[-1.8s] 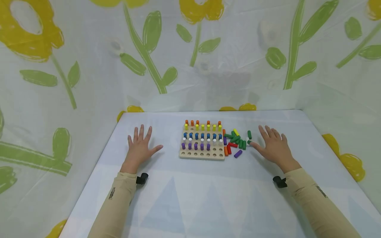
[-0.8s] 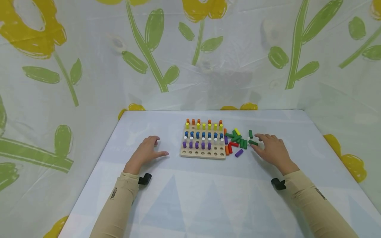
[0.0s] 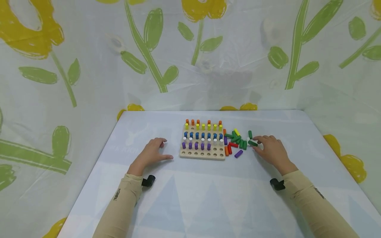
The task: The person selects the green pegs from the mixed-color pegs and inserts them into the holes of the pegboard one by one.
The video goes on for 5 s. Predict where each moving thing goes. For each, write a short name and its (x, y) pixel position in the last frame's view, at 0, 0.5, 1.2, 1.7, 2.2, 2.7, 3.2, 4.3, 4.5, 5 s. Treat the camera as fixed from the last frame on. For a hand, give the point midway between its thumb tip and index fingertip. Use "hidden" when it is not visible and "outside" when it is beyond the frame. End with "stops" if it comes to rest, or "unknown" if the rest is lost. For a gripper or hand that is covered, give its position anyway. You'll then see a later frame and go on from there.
left hand: (168, 150) (172, 148) (176, 149) (179, 149) stops

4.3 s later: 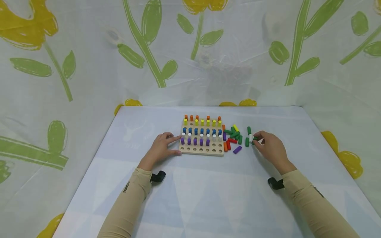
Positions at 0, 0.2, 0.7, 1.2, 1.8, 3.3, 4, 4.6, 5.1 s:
green wooden peg: (257, 139) (256, 139) (251, 140) (246, 141) (241, 141) (229, 144) (222, 144) (217, 144) (213, 144)
right hand: (254, 140) (254, 140) (249, 142) (243, 143) (238, 144) (225, 146) (218, 146) (214, 146) (209, 147)

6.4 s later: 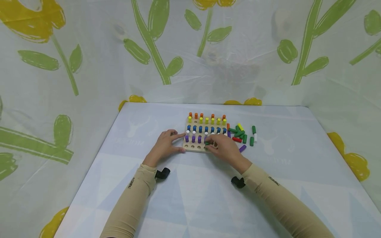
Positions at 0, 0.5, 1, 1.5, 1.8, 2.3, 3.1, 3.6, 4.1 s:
green wooden peg: (208, 143) (205, 143) (202, 142) (199, 142) (196, 142) (192, 142) (188, 143) stops
right hand: (204, 146) (200, 146) (197, 145) (194, 145) (192, 145) (189, 144) (184, 144) (184, 145) (187, 144)

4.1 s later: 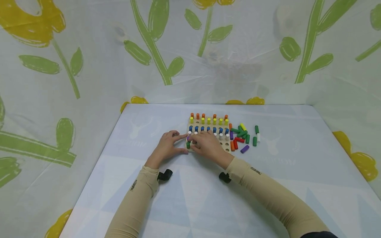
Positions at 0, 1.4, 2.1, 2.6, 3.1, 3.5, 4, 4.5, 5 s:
right hand: (189, 145) (197, 146) (203, 145) (206, 145) (209, 145) (212, 145) (215, 144) (219, 144) (222, 143)

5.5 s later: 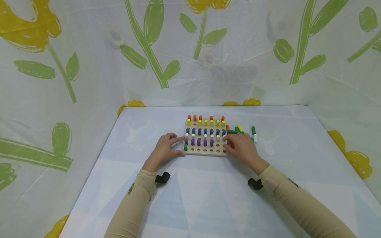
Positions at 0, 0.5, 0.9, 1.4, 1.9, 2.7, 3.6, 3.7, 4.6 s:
right hand: (223, 144) (226, 142) (229, 141) (234, 139) (239, 137) stops

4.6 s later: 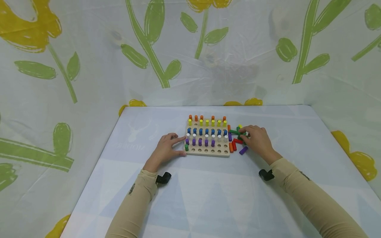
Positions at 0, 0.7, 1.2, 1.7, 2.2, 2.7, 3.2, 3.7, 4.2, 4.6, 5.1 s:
green wooden peg: (243, 134) (243, 134) (243, 134) (242, 136) (240, 138) (237, 140) (234, 143) (231, 145) (229, 146) (227, 147) (225, 148)
right hand: (240, 135) (239, 135) (239, 135) (238, 136) (237, 137) (236, 138) (234, 140) (231, 142) (229, 143) (227, 144) (224, 145)

